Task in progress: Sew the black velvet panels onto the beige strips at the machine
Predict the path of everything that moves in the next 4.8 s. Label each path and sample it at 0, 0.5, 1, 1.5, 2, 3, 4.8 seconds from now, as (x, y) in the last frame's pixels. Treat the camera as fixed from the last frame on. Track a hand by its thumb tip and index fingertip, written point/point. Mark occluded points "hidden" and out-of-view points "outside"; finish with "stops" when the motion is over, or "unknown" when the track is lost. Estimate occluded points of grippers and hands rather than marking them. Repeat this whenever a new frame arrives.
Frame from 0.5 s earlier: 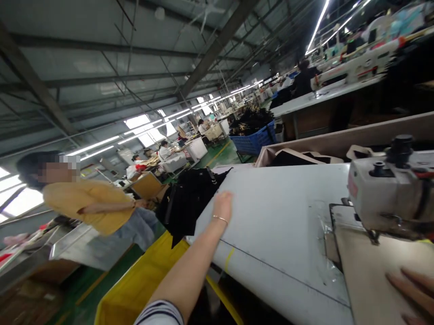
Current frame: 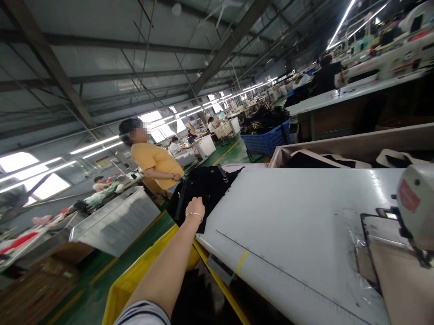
black velvet zipper panel: (193, 191) (276, 225) (284, 219) (287, 258) (297, 290) outside outside
left hand: (203, 203)/(201, 199) (286, 272)/(300, 241) (308, 221)/(303, 216) (310, 230)/(301, 216) (310, 206)/(312, 219) (409, 259)/(406, 254) outside

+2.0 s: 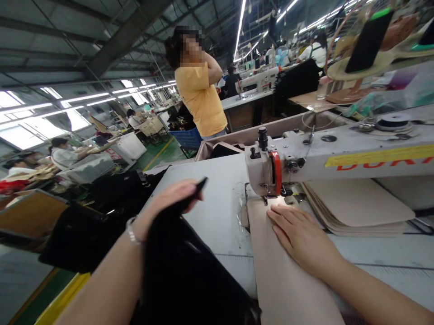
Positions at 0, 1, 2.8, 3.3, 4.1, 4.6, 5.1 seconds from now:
black velvet zipper panel: (186, 271) (262, 269) (252, 262) (247, 229) (243, 203) (237, 188) (235, 179)
beige fabric strip: (288, 275) (315, 277) (299, 261) (292, 240) (285, 217) (280, 207) (276, 204)
left hand: (198, 192)/(204, 202) (261, 205)/(261, 202) (278, 269)/(282, 240) (273, 256)/(281, 241) (268, 245)/(277, 243) (265, 221)/(273, 219) (262, 210)/(267, 208)

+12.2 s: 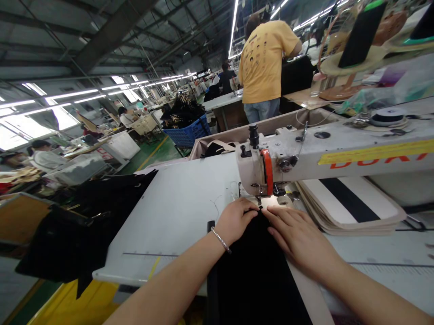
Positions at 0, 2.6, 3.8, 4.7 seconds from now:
black velvet zipper panel: (254, 275) (243, 233) (232, 193) (227, 176)
beige fabric strip: (307, 284) (284, 237) (276, 211) (270, 202)
left hand: (257, 212)/(262, 211) (263, 248)/(270, 229) (257, 229)/(267, 227) (252, 206)/(261, 206)

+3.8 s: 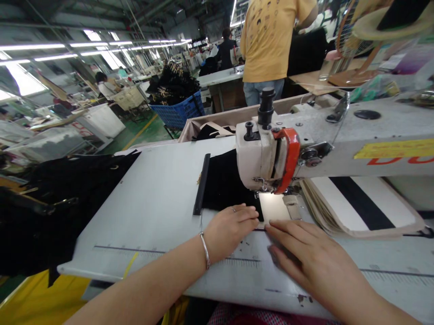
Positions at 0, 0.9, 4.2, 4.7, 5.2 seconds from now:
black velvet zipper panel: (225, 185) (220, 165) hidden hidden hidden
beige fabric strip: (274, 208) (267, 197) hidden hidden hidden
beige fabric strip: hidden hidden hidden (279, 304) (276, 275)
left hand: (251, 228)/(262, 225) (247, 200)/(256, 200) (220, 263)/(225, 241) (249, 257)/(259, 237) (260, 238)/(267, 220)
right hand: (278, 248)/(268, 230) (270, 218)/(262, 201) unknown

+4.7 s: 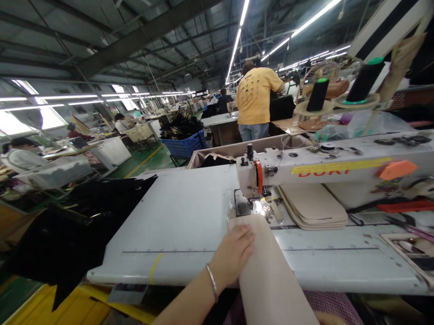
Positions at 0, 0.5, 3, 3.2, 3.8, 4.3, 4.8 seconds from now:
beige fabric strip: (271, 275) (269, 260) (269, 255) (267, 259) (270, 264) (284, 268) (287, 267)
black velvet zipper panel: hidden hidden (164, 226) (206, 260) (184, 241) (244, 266) (244, 260)
left hand: (249, 245)/(256, 231) (257, 234)/(260, 221) (146, 262)/(136, 240) (173, 270)/(168, 244) (169, 195)/(172, 192) (250, 215)/(252, 215) (247, 207)/(249, 208)

